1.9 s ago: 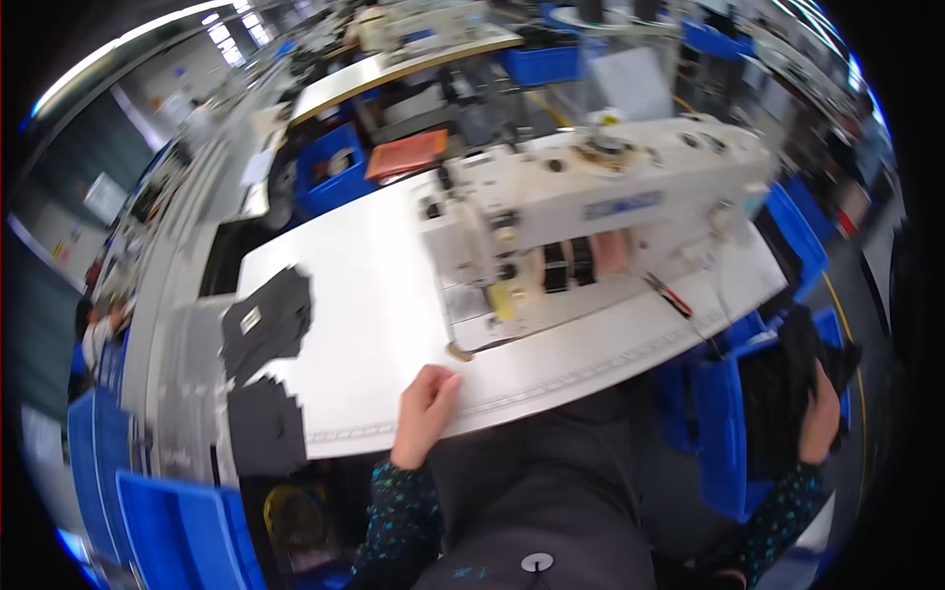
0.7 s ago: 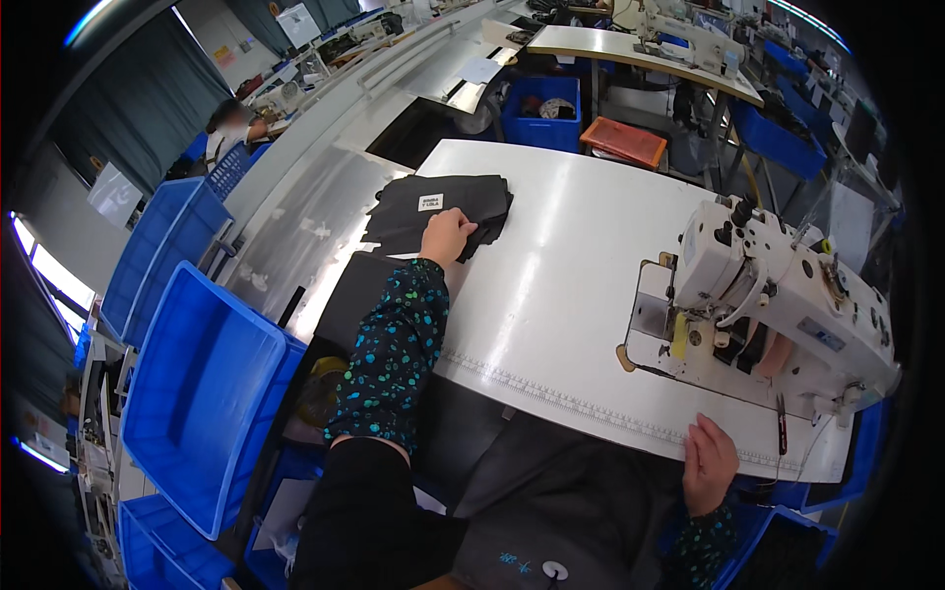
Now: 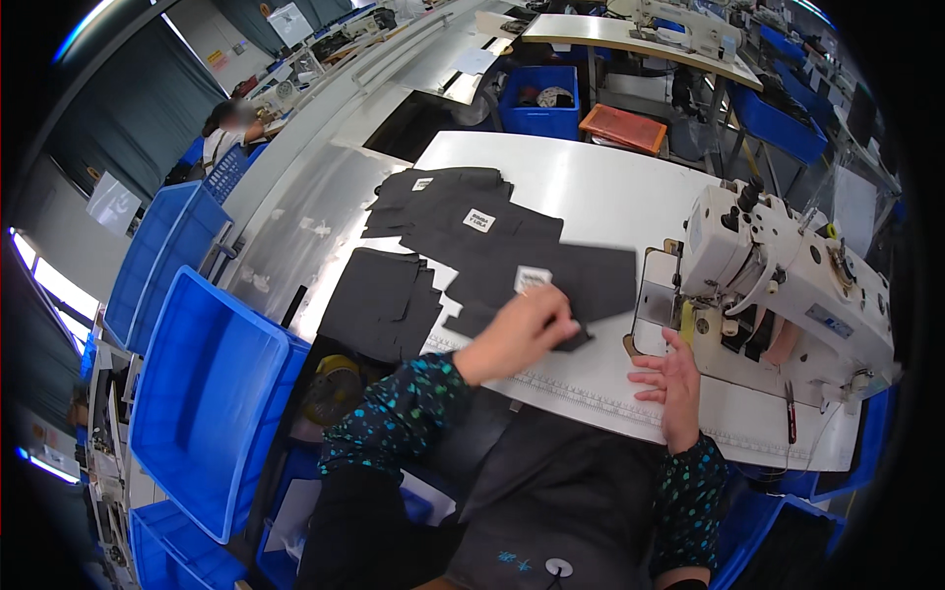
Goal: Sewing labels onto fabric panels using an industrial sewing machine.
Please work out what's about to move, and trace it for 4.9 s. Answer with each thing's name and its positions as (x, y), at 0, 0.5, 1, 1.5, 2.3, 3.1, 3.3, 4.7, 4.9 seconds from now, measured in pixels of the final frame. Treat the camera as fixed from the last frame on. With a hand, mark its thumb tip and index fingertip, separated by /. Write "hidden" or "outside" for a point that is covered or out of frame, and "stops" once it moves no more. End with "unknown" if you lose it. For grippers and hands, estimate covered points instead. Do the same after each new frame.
dark fabric panel with white logo patch: (540, 286) (558, 367) (564, 364) (558, 308) (599, 305) (587, 297) (596, 299) (606, 303) (615, 303)
plain dark fabric panel: (375, 302) (380, 303) (386, 304) (527, 352) (583, 379) (578, 385) (584, 385) (600, 394) (600, 391)
left hand: (572, 330)/(558, 324) (392, 296)/(381, 292) (393, 289)/(384, 289) (610, 379)/(599, 370) (623, 348)/(619, 337) (619, 348)/(621, 327) (637, 364)/(637, 343) (634, 353)/(640, 346) (636, 348)/(636, 346)
right hand: (656, 358)/(655, 342) (636, 369)/(641, 356) (641, 363)/(643, 358) (641, 356)/(640, 357) (638, 365)/(641, 364) (644, 365)/(647, 374) (649, 364)/(649, 373) (647, 366)/(649, 363) (650, 363)/(650, 360)

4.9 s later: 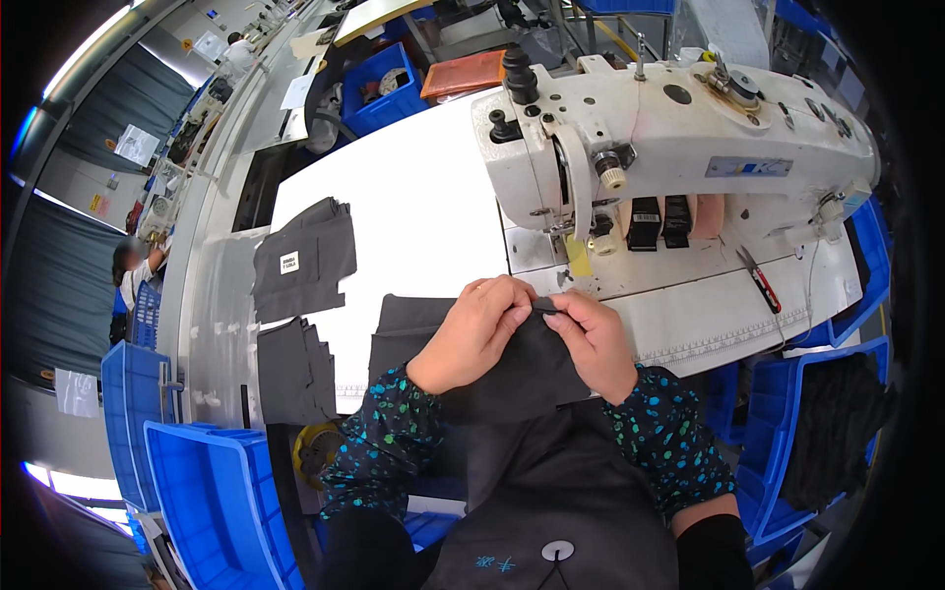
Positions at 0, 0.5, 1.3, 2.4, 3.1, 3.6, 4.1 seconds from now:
plain dark fabric panel: (502, 375) (495, 376) (510, 376) (464, 375) (484, 317) (446, 291) (447, 295)
left hand: (523, 310)/(521, 309) (522, 310)/(519, 310) (530, 309)/(524, 309) (461, 306)/(464, 304) (542, 260)/(541, 255) stops
right hand: (548, 317)/(548, 313) (547, 320)/(550, 318) (547, 317)/(549, 315) (512, 374)/(524, 374) (586, 304)/(569, 291) stops

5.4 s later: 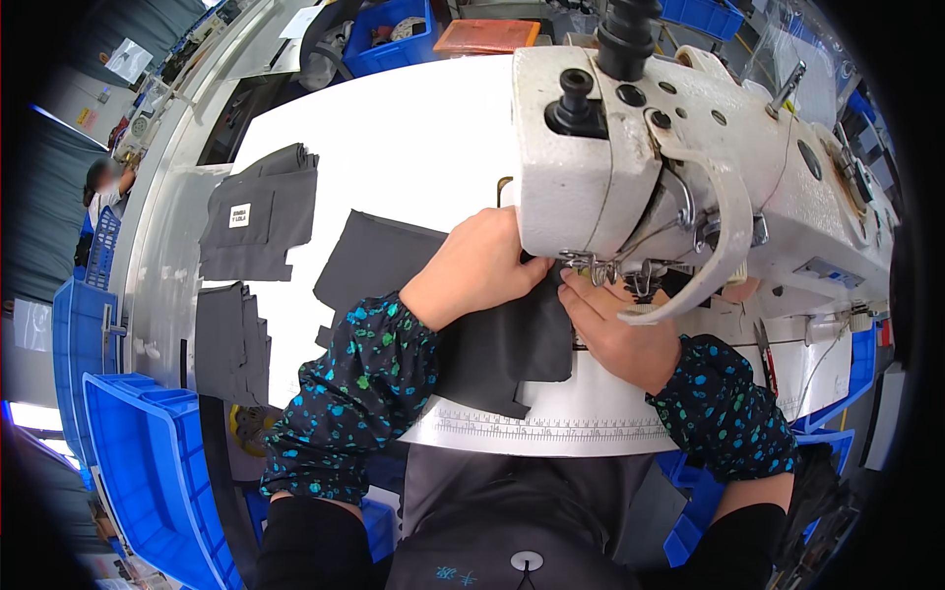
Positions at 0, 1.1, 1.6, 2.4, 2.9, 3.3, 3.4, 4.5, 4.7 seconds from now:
plain dark fabric panel: (458, 327) (454, 323) (460, 326) (427, 289) stops
black care label with barcode: hidden hidden hidden hidden hidden (663, 275) (663, 273) (555, 344) (560, 337)
left hand: (544, 259)/(542, 244) (515, 269)/(494, 250) (502, 276)/(494, 236) (525, 309)/(559, 282) (525, 301)/(551, 285) (537, 304)/(554, 288) (540, 309)/(553, 292) (559, 327)/(554, 333) (558, 330)/(536, 338)
right hand: (586, 317)/(571, 295) (571, 367)/(560, 347) (563, 372)/(560, 355) (563, 339)/(571, 336) (561, 342)/(567, 337) (680, 281)/(682, 257) (680, 283)/(680, 261) (710, 284)/(711, 272) (713, 288)/(714, 277)

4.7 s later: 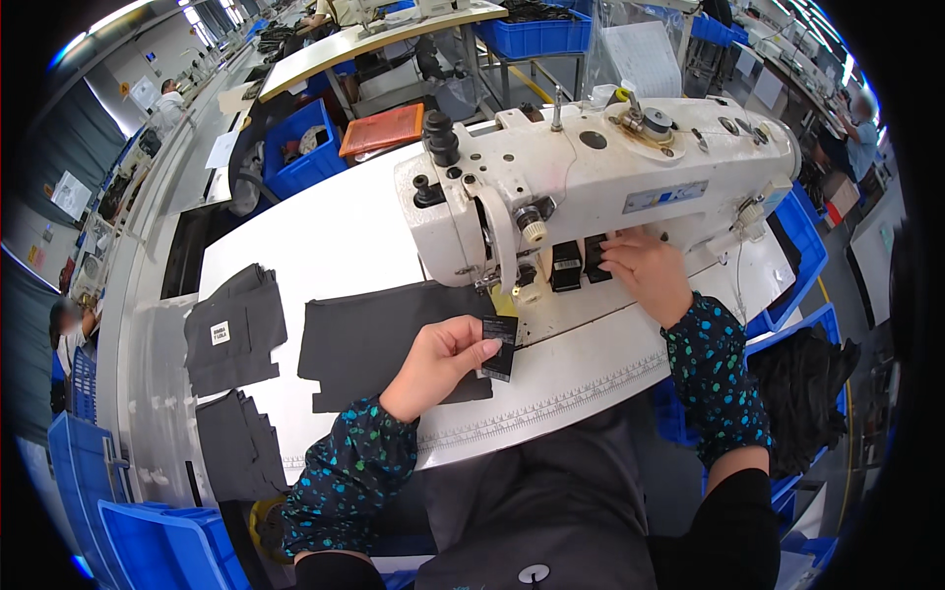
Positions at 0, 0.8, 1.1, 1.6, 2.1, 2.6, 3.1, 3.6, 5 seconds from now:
plain dark fabric panel: (387, 342) (387, 342) (387, 342) (387, 342) (367, 335) stops
black care label with barcode: (499, 348) (493, 353) (479, 347) (490, 345) (470, 331) (477, 321) (478, 321) (493, 341) (477, 328)
small black label: (596, 258) (508, 378) (519, 343) (502, 341) (496, 329) (503, 331) (510, 332) (517, 333) hidden
left hand: (495, 343)/(481, 356) (492, 349)/(477, 354) (482, 341)/(473, 348) (488, 364)/(484, 326) (447, 343)/(448, 325) (461, 335)/(458, 325) (465, 336)/(464, 327) (478, 336)/(473, 332) (460, 318)/(454, 307)
right hand: (611, 264)/(608, 255) (515, 387)/(527, 377) (547, 359)/(548, 351) (515, 360)/(532, 342) (500, 343)/(497, 326) (503, 333)/(525, 323) (501, 329)/(527, 327) (507, 352)/(505, 338) (506, 390)/(503, 361)

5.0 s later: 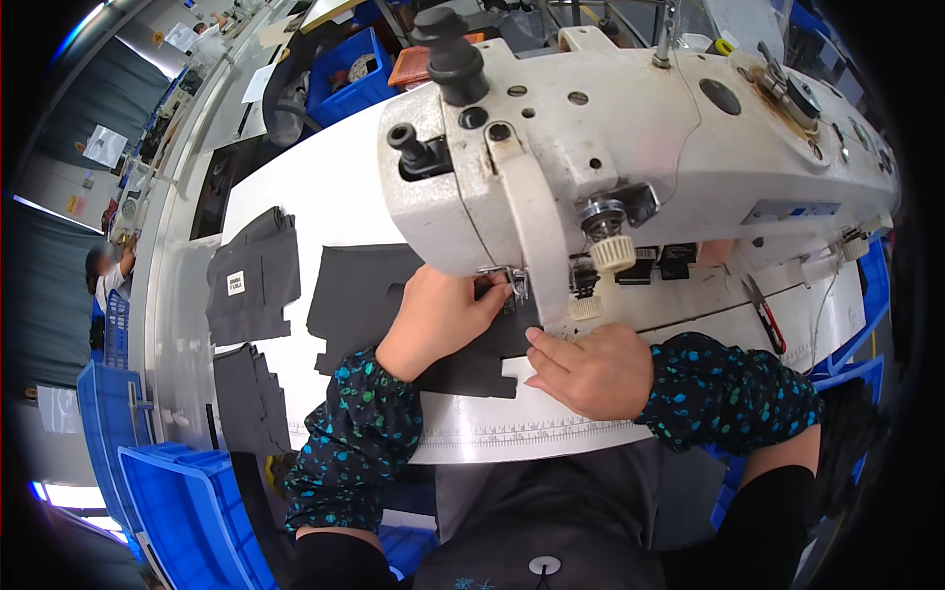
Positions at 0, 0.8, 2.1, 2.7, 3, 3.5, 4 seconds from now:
plain dark fabric panel: (390, 310) (387, 308) (423, 340) (443, 346) (398, 313) stops
black care label with barcode: (517, 307) (511, 301) (488, 299) (496, 300) hidden hidden hidden
left hand: (498, 292)/(493, 277) (500, 293)/(497, 276) (446, 309)/(417, 265) (452, 322)/(462, 289) (497, 349)/(515, 306) (496, 334)/(518, 304) (501, 339)/(522, 316)
right hand: (537, 389)/(540, 354) (540, 379)/(541, 355) (548, 339)/(538, 307) (539, 344)/(535, 316) (544, 348)/(556, 333) (543, 352)/(554, 335) (553, 354)/(561, 348)

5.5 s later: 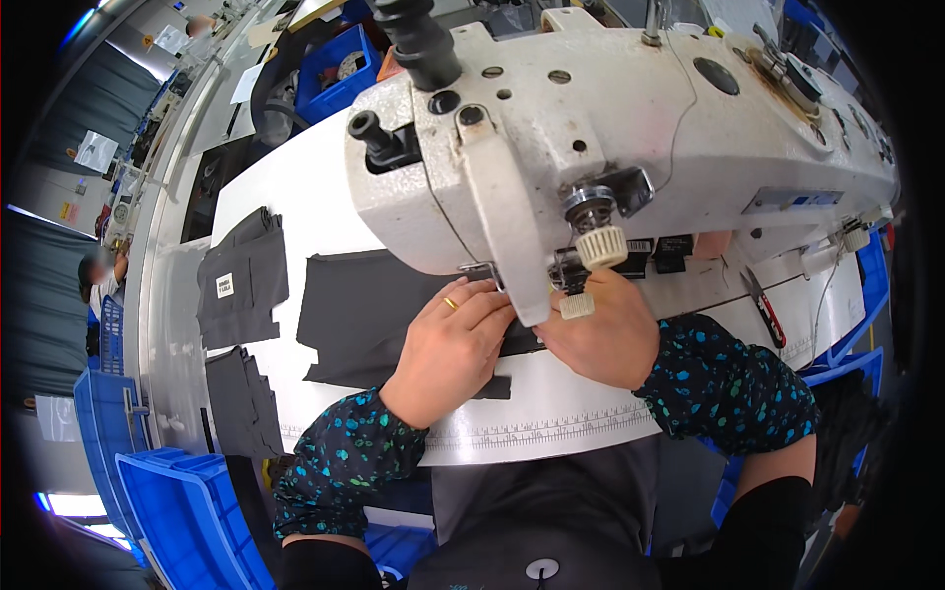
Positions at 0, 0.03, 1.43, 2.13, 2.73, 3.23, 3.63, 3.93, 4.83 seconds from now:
plain dark fabric panel: (391, 313) (391, 313) (388, 295) (383, 289) (375, 269) (358, 278) (341, 275) (371, 291) (432, 378)
left hand: (490, 330)/(512, 305) (490, 331)/(513, 305) (493, 331)/(506, 312) (487, 329)/(511, 308) (473, 293)/(496, 274) (465, 296)/(478, 286) (442, 292)/(440, 266) (463, 336)/(433, 280) (480, 308)/(469, 296)
right hand: (546, 334)/(555, 334) (546, 336)/(555, 334) (550, 325)/(554, 319) (553, 324)/(550, 309) (556, 313)/(550, 293) (560, 291)/(552, 249) (572, 286)/(560, 252) (556, 297)/(556, 282) (537, 365)/(530, 354)

